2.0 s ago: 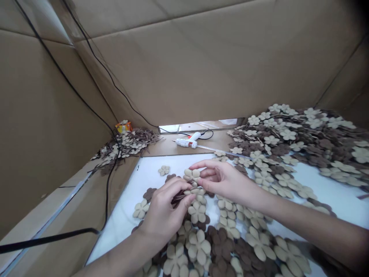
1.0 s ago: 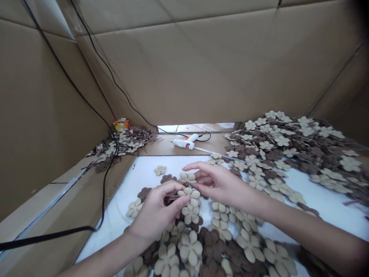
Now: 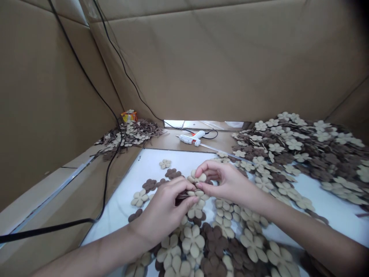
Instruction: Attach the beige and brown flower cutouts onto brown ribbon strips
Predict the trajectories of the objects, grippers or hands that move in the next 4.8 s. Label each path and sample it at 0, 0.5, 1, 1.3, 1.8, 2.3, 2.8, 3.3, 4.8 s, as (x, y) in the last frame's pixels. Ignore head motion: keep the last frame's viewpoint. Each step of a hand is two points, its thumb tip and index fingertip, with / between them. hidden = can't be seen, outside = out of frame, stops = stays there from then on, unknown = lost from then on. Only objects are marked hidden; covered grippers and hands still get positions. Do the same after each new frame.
beige flower with brown ribbon strips: (196, 194) (196, 196) (196, 194) (196, 194) (195, 193) (196, 195) (195, 193) (181, 172) (188, 175)
left hand: (196, 196)/(199, 197) (197, 198)/(200, 198) (196, 197)/(199, 196) (197, 198)/(199, 197) (196, 197)/(198, 195) (196, 197)/(198, 196) (197, 197)/(198, 196) (182, 175)/(185, 176) (186, 178)/(189, 178)
right hand: (198, 187)/(196, 178) (201, 185)/(197, 179) (198, 182)/(199, 178) (201, 184)/(200, 178) (200, 182)/(201, 178) (201, 183)/(201, 179) (202, 172)/(198, 174) (201, 178)/(195, 180) (199, 180)/(199, 179)

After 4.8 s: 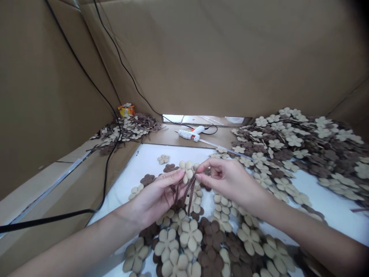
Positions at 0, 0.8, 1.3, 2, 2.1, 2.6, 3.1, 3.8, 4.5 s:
right hand: (197, 176)/(198, 175) (199, 176)/(200, 175) (201, 175)/(201, 176) (198, 174)/(200, 171) (199, 174)/(200, 171) (200, 174)/(201, 174) (197, 176)/(198, 178) (198, 176)/(203, 179) (196, 177)/(202, 182)

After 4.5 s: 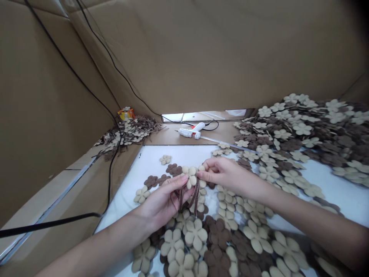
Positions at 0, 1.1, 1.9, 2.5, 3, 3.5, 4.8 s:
beige flower with brown ribbon strips: (190, 176) (175, 164) (120, 128) hidden hidden hidden hidden
beige flower with brown ribbon strips: (202, 175) (208, 162) (207, 169) (206, 172) (192, 158) (197, 164) (194, 164)
left hand: (186, 178)/(187, 175) (171, 161)/(178, 164) (129, 124)/(126, 121) (209, 176)/(205, 179) (192, 161)/(196, 167) (200, 168)/(201, 172) (198, 165)/(197, 167)
right hand: (196, 176)/(203, 181) (203, 161)/(213, 167) (204, 167)/(210, 175) (204, 173)/(206, 173) (211, 145)/(205, 146) (198, 177)/(206, 178) (205, 165)/(213, 173)

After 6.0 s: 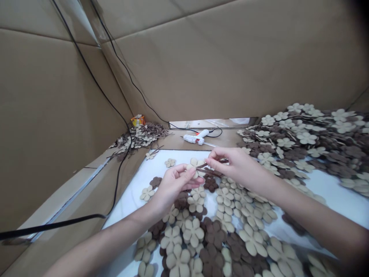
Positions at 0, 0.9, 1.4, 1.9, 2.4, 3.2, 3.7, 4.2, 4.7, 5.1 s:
left hand: (197, 168)/(198, 174) (189, 164)/(198, 175) (197, 168)/(196, 173) (194, 167)/(195, 173) (196, 169)/(194, 178) (203, 180)/(199, 175) (194, 169)/(189, 174) (194, 171)/(192, 174) stops
right hand: (207, 161)/(210, 166) (200, 172)/(209, 178) (201, 170)/(209, 177) (202, 168)/(209, 176) (203, 169)/(210, 176) (205, 164)/(217, 175) (257, 106)/(239, 121) (230, 144)/(220, 132) (224, 149)/(222, 138) (222, 149)/(217, 138)

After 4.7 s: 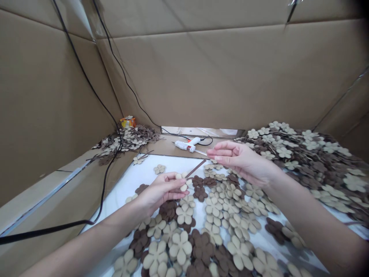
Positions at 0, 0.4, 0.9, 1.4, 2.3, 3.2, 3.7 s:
beige flower with brown ribbon strips: (182, 182) (183, 183) (183, 183) (183, 181) (173, 169) (175, 171) (175, 171)
left hand: (187, 180)/(183, 184) (187, 181)/(184, 185) (188, 181)/(185, 185) (187, 181)/(185, 184) (178, 167)/(173, 172) (181, 170)/(175, 176) (181, 170)/(176, 175)
right hand: (217, 160)/(215, 149) (215, 159)/(210, 148) (216, 163)/(209, 150) (215, 157)/(213, 149) (212, 160)/(211, 153) (208, 160)/(209, 165) (207, 161)/(209, 169)

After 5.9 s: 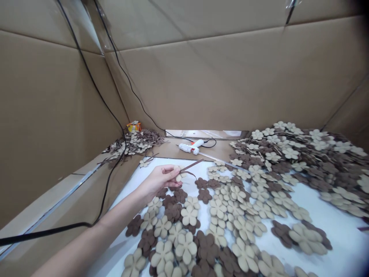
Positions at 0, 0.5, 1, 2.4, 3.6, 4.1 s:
beige flower with brown ribbon strips: (179, 174) (182, 174) (185, 180) (192, 183) (192, 190) (190, 189)
left hand: (183, 170)/(181, 176) (184, 169)/(186, 170) (191, 178)/(191, 175) (197, 185)/(194, 178) (199, 193)/(194, 184) (197, 189)/(192, 182)

